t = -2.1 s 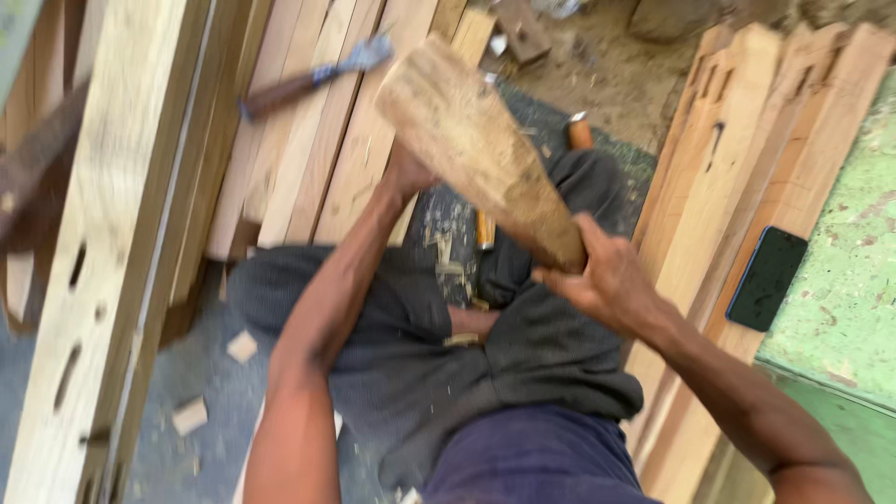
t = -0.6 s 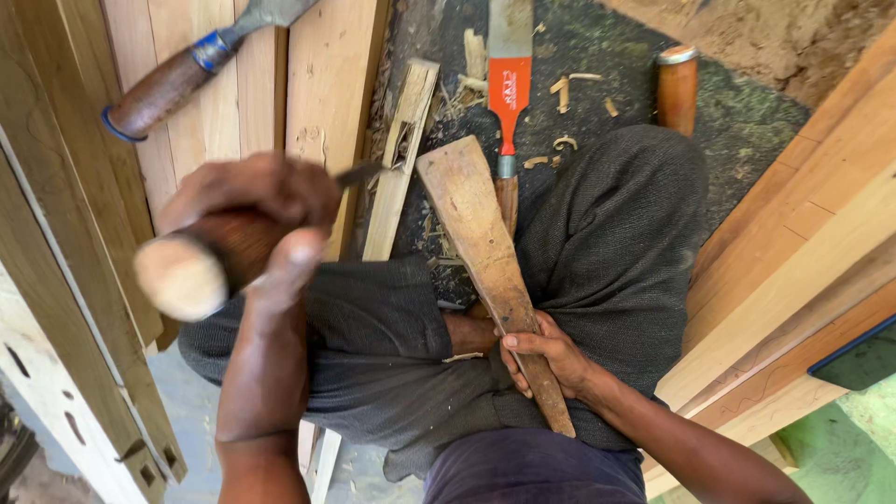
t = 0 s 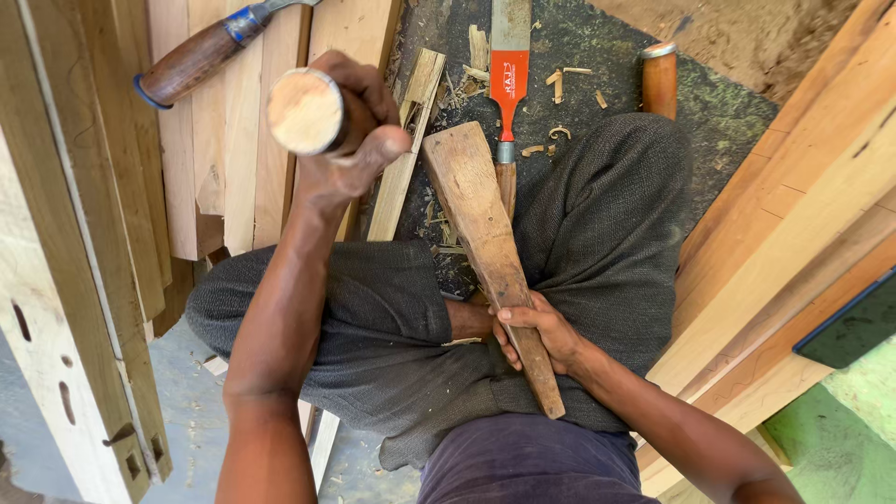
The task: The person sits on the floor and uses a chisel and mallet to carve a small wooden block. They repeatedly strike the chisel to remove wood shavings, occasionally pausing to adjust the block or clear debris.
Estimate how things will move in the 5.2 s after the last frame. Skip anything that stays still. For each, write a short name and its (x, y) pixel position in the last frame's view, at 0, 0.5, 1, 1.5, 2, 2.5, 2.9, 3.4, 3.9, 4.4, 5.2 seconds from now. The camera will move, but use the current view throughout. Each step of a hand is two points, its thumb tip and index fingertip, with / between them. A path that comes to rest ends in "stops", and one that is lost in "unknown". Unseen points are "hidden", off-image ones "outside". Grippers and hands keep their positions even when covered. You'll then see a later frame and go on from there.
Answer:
wooden mallet: (490, 252) (550, 243) (800, 466) (839, 341) (643, 308) (514, 233) (476, 220) (455, 220) (462, 206) (532, 251) (497, 269)
narrow chisel with dark brown handle: (343, 115) (422, 164) (481, 175) (442, 132) (420, 99) (392, 123) hidden hidden hidden (389, 114) (283, 94)
left hand: (408, 146)/(379, 99) (480, 220)/(478, 134) (501, 214)/(519, 169) (479, 173)/(470, 139) (469, 130)/(458, 76) (444, 154)/(444, 107) (439, 179)/(440, 88) (438, 176)/(443, 121) (445, 152)/(446, 64) (434, 132)/(414, 102) (303, 60)/(317, 40)
right hand: (504, 312)/(494, 308) (540, 328)/(544, 307) (667, 385)/(696, 367) (600, 399)/(633, 356) (565, 408)/(617, 367) (524, 371)/(578, 320) (513, 349)/(556, 311) (507, 362)/(552, 319) (510, 348)/(553, 306) (523, 340)/(538, 288) (503, 319)/(512, 295)

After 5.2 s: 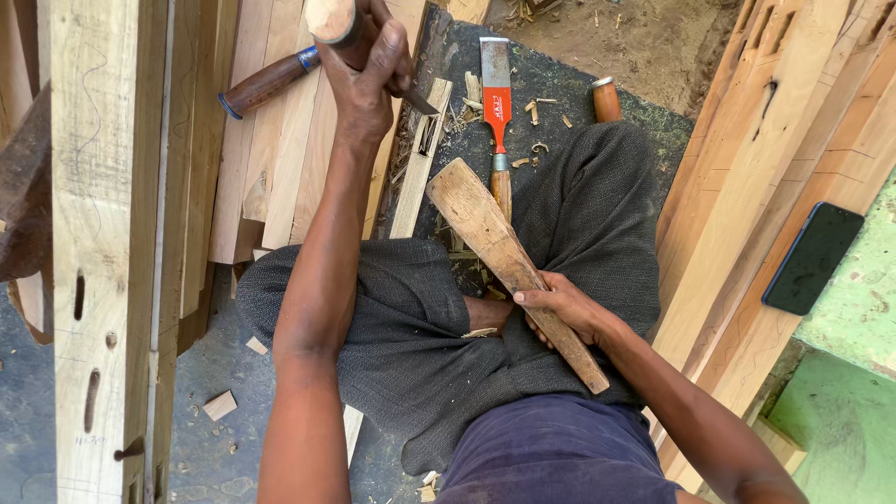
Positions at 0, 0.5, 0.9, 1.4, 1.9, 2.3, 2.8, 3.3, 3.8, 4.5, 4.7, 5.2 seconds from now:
wooden mallet: (507, 259) (506, 258) (520, 243) (827, 213) (500, 77) (501, 92) (514, 109) (548, 212) (493, 265) (490, 270) (493, 258) (494, 268)
narrow chisel with dark brown handle: (372, 62) (396, 75) (392, 73) (383, 69) (413, 58) (408, 66) (400, 78) (391, 92) (398, 64) (430, 71) (413, 102) (440, 124)
left hand: (399, 28)/(397, 31) (431, 61)/(417, 62) (426, 59)/(415, 58) (416, 57)/(407, 55) (461, 70)/(446, 40) (476, 77)/(465, 64) (474, 96)/(472, 77) (417, 49)/(411, 66) (440, 41)/(417, 30) (473, 58)/(458, 62) (446, 44)/(421, 43) (475, 108)/(461, 104)
right hand: (518, 298)/(521, 289) (518, 296)/(519, 289) (531, 301)/(534, 273) (681, 263)/(723, 182) (556, 206)/(581, 128) (582, 215)/(608, 160) (570, 227)/(603, 176) (546, 288)/(547, 271) (503, 308)/(504, 299) (501, 306)/(500, 297) (504, 304)/(502, 293) (504, 306)/(506, 301)

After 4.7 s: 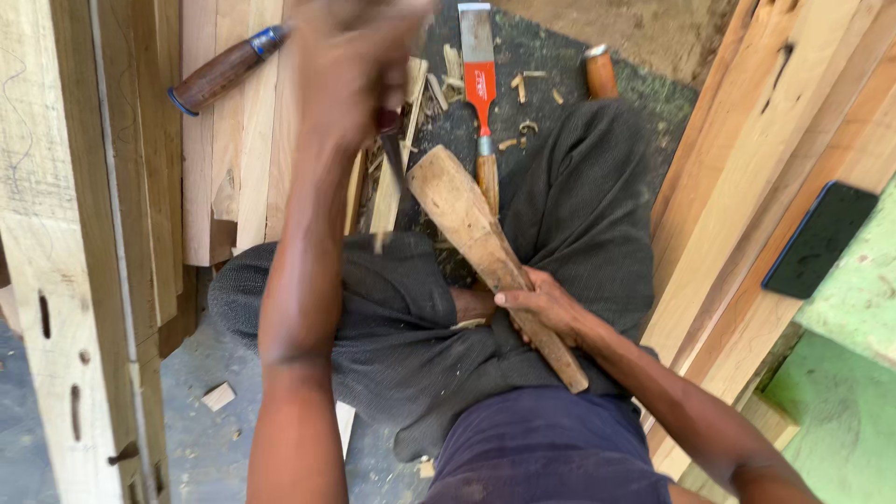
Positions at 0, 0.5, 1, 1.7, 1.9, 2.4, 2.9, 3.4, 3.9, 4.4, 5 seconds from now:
wooden mallet: (487, 252) (489, 263) (491, 260) (486, 252) (485, 249) (488, 258) (500, 258) (509, 251) stops
narrow chisel with dark brown handle: (381, 105) (412, 121) (293, 90) (354, 116) (308, 80) (384, 60) (339, 78) (416, 49) (251, 85) (278, 62) (462, 63)
pale wooden beam with mortise slot: (391, 175) (391, 175) (391, 175) (391, 175) (391, 175) (391, 175) (391, 175) (393, 166) (396, 158) (392, 158) (388, 157)
left hand: (411, 36)/(384, 34) (453, 100)/(438, 96) (347, 70)/(333, 43) (378, 57)/(369, 70) (329, 41)/(325, 56) (434, 37)/(417, 44) (393, 46)/(344, 17) (445, 30)/outside (259, 9)/(289, 55) outside/(325, 26) (383, 71)/(361, 40)
right hand: (499, 304)/(499, 287) (499, 305)/(503, 295) (502, 303)/(503, 296) (498, 301)/(497, 291) (498, 296)/(500, 291) (501, 298)/(502, 290) (510, 295)/(509, 288) (476, 199)/(474, 163) (427, 151)/(418, 150) (420, 152)/(415, 152) (458, 127)/(458, 109)

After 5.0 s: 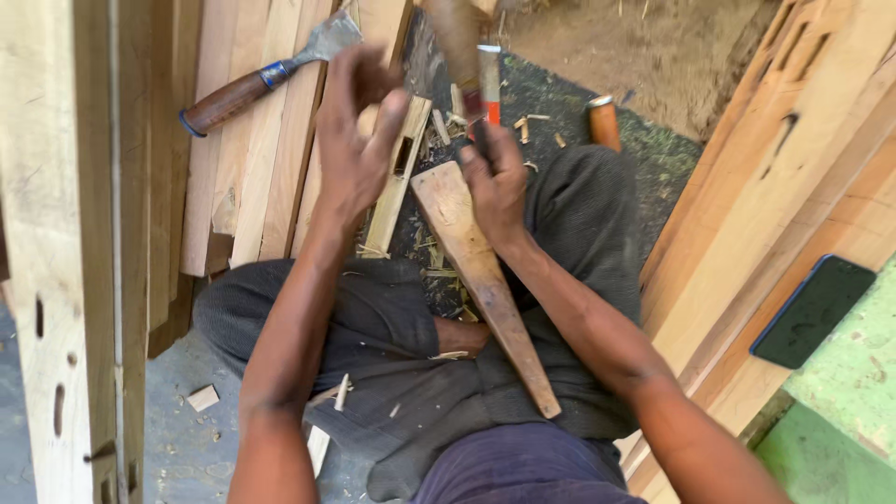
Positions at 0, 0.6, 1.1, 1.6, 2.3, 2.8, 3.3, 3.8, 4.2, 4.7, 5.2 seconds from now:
narrow chisel with dark brown handle: (472, 98) (522, 51) (521, 51) (526, 69) stops
pale wooden beam with mortise slot: (395, 179) (429, 180) (428, 159) (443, 168) (459, 194) (452, 163) (396, 174) (423, 181) (408, 181) stops
left hand: (396, 100)/(380, 69) (299, 376)/(297, 365) (358, 359)/(356, 347) (326, 343)/(321, 329) (337, 365)/(329, 353) (331, 344)/(318, 330) (340, 336)/(324, 322) (359, 327)/(340, 312) (363, 328)/(342, 312) (310, 358)/(295, 348) (308, 105)/(314, 106)
right hand: (469, 153)/(471, 136) (510, 124)/(540, 98) (496, 132)/(496, 109) (498, 188)/(467, 146) (488, 242)/(470, 156) (470, 166)/(460, 140) (498, 137)/(493, 125) (488, 156)/(486, 146) (480, 162)/(476, 149) (490, 142)/(485, 134) (517, 132)/(525, 122)

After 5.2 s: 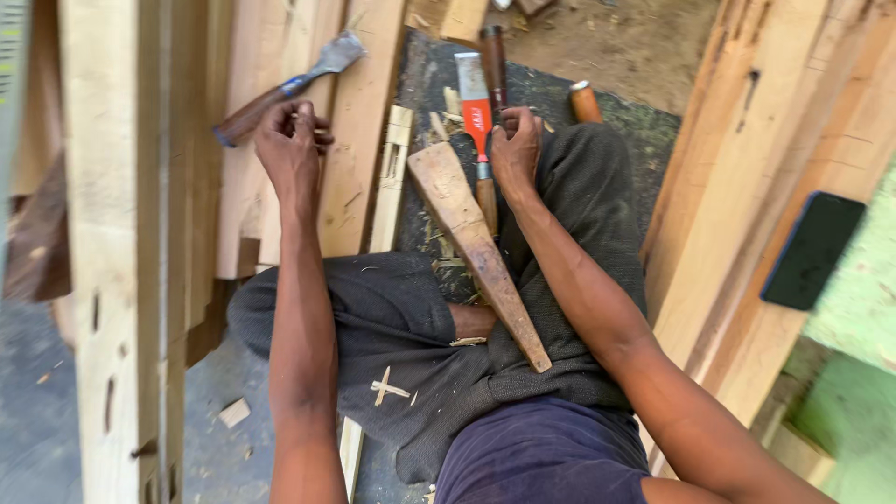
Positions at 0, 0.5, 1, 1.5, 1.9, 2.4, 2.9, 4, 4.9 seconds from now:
wooden mallet: (473, 245) (473, 245) (473, 245) (473, 245) (492, 236) (491, 239) (549, 126) (769, 107) outside
wide orange-bladed chisel with light wooden handle: (479, 137) (486, 128) (482, 134) (325, 86) (294, 129) (327, 125) (333, 119) (353, 94) (376, 111)
left hand: (305, 104)/(311, 107) (326, 92)/(330, 98) (353, 125)/(354, 118) (345, 83)/(337, 53) (328, 116)/(315, 96) (347, 107)/(350, 101) (364, 101)/(360, 82) (400, 90)/(398, 65) (422, 102)/(414, 101)
right hand: (497, 130)/(503, 120) (484, 156)/(491, 140) (484, 157)/(488, 117) (406, 134)/(399, 107) (476, 287)/(488, 224) (478, 280)/(502, 212) (519, 242)/(549, 188) (629, 167)/(665, 73) (576, 205)/(615, 132)

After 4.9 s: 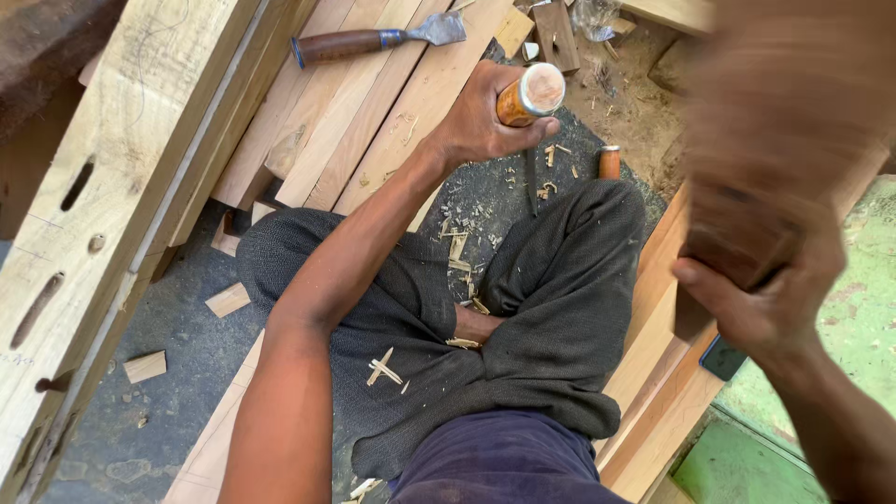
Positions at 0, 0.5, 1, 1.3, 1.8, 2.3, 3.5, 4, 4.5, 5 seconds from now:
wooden mallet: (777, 154) (807, 160) (811, 235) (689, 151) (676, 131) (575, 243) (488, 279) (500, 277) (500, 276) (499, 265)
wide orange-bladed chisel with light wooden handle: (507, 111) (522, 105) (528, 105) (528, 104) (520, 109) (469, 64) (482, 92) (542, 145) (547, 156) (551, 136)
left hand: (555, 125)/(537, 119) (564, 128)/(554, 120) (567, 127)/(562, 115) (566, 131)/(559, 122) (557, 130)/(550, 118) (532, 56)/(506, 53) (541, 119)/(528, 69) (579, 195)/(599, 134) (566, 196)/(579, 132) (572, 173)/(593, 117)
right hand: (662, 263)/(709, 222) (671, 267)/(716, 218) (690, 269)/(728, 238) (653, 279)/(701, 236) (613, 271)/(670, 224) (567, 282)/(569, 266) (486, 302)/(481, 298) (497, 297)/(493, 297) stops

